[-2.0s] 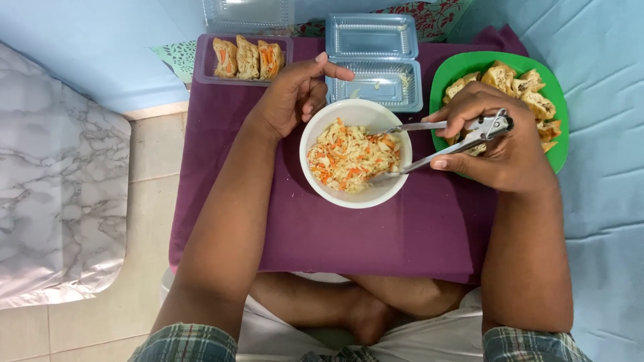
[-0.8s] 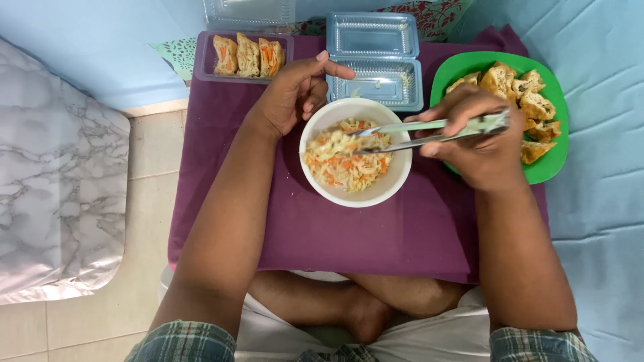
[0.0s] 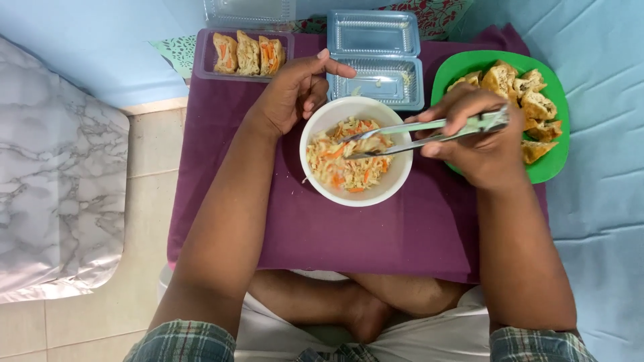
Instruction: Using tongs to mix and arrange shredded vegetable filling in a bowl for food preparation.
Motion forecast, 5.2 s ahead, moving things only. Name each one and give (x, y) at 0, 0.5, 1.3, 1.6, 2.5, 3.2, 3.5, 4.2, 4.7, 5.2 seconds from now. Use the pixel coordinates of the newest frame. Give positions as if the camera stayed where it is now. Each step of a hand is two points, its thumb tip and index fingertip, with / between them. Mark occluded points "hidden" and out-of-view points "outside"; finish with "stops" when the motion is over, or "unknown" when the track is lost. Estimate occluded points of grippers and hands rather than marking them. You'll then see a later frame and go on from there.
metal tongs: (428, 134) (404, 144) (402, 150) (456, 128) (430, 136) (428, 125) (417, 133) (414, 130) (409, 130) (405, 123)
right hand: (423, 154)/(454, 134) (406, 166)/(424, 133) (403, 167)/(425, 150) (448, 153)/(479, 113) (427, 154)/(451, 128) (429, 140)/(458, 118) (422, 155)/(439, 114) (423, 147)/(442, 106) (414, 149)/(417, 93) (400, 148)/(411, 81)

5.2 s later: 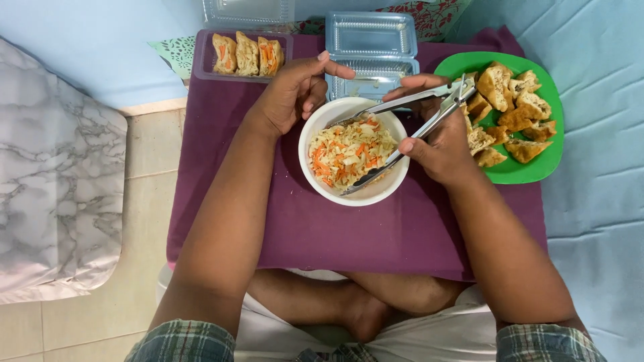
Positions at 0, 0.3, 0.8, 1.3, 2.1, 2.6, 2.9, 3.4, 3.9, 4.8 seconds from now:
metal tongs: (402, 123) (407, 123) (419, 126) (411, 126) (399, 130) (389, 139) (398, 136) (413, 132) (426, 126) (417, 128)
left hand: (320, 53)/(351, 76) (322, 57)/(351, 72) (332, 75)/(349, 76) (337, 80)/(351, 89) stops
right hand: (397, 148)/(408, 81) (406, 160)/(399, 89) (443, 145)/(408, 83) (425, 157)/(395, 82) (384, 150)/(390, 115) (372, 168)/(373, 128) (372, 176)/(379, 120) (385, 167)/(401, 111) (400, 138)/(417, 114) (388, 148)/(410, 112)

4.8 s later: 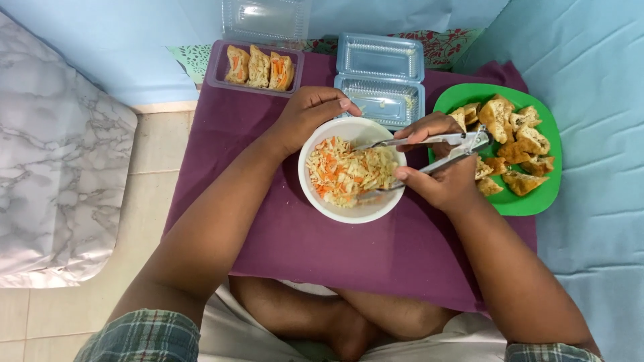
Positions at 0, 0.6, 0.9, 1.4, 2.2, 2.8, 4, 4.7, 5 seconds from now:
metal tongs: (423, 156) (438, 161) (440, 158) (429, 162) (413, 166) (407, 159) (438, 168) (433, 174) (442, 164)
right hand: (394, 172)/(417, 140) (403, 158)/(434, 153) (408, 155)/(438, 151) (395, 162)/(423, 155) (385, 200)/(403, 143) (378, 183)/(397, 143) (395, 180)/(434, 150) (398, 191)/(422, 159) (394, 174)/(427, 155)

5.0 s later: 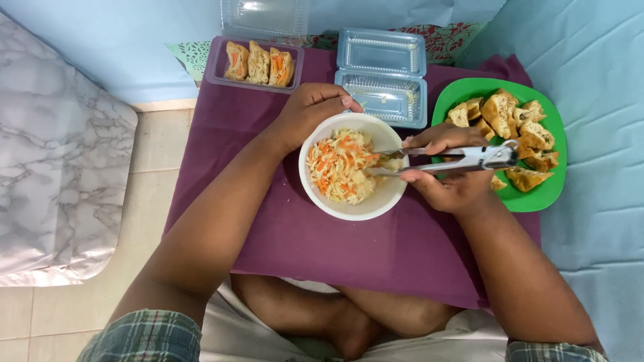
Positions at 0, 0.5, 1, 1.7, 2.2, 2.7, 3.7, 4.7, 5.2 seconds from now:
metal tongs: (443, 160) (434, 166) (448, 157) (451, 160) (444, 162) (439, 165) (433, 152) (446, 153) (438, 148)
right hand: (394, 171)/(427, 151) (391, 178)/(420, 154) (401, 182)/(445, 138) (403, 179)/(445, 139) (400, 180)/(441, 144) (381, 187)/(431, 138) (397, 183)/(435, 131) (403, 181)/(442, 130) (398, 164)/(431, 143)

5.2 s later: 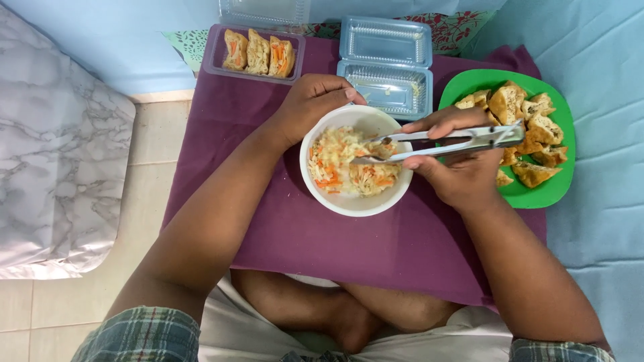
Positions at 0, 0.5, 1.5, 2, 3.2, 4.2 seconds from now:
metal tongs: (443, 143) (405, 158) (412, 159) (401, 162) (425, 146) (423, 154)
right hand: (401, 159)/(436, 138) (374, 192)/(402, 142) (379, 180)/(403, 156) (377, 194)/(394, 152) (389, 181)/(422, 130) (390, 173)/(422, 141)

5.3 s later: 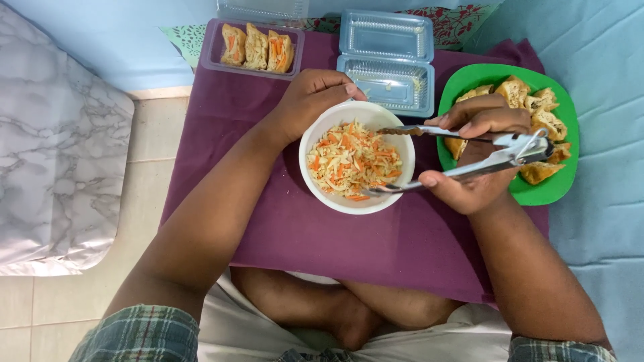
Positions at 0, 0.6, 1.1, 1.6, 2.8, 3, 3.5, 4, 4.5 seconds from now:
metal tongs: (463, 154) (445, 151) (438, 161) (456, 145) (430, 180) (433, 173) (441, 164) (433, 157) (438, 153)
left hand: (350, 91)/(363, 101) (350, 91)/(362, 101) (350, 92)/(363, 102) (353, 92)/(364, 102) (361, 91)/(370, 102) (351, 77)/(360, 88) (313, 128)/(308, 108) (314, 132)/(323, 142) (315, 127)/(322, 141)
right hand: (426, 169)/(471, 127) (404, 165)/(447, 135) (401, 175)/(440, 141) (429, 172)/(477, 119) (391, 199)/(434, 158) (393, 196)/(437, 150) (400, 183)/(442, 141) (397, 174)/(437, 138) (403, 168)/(440, 131)

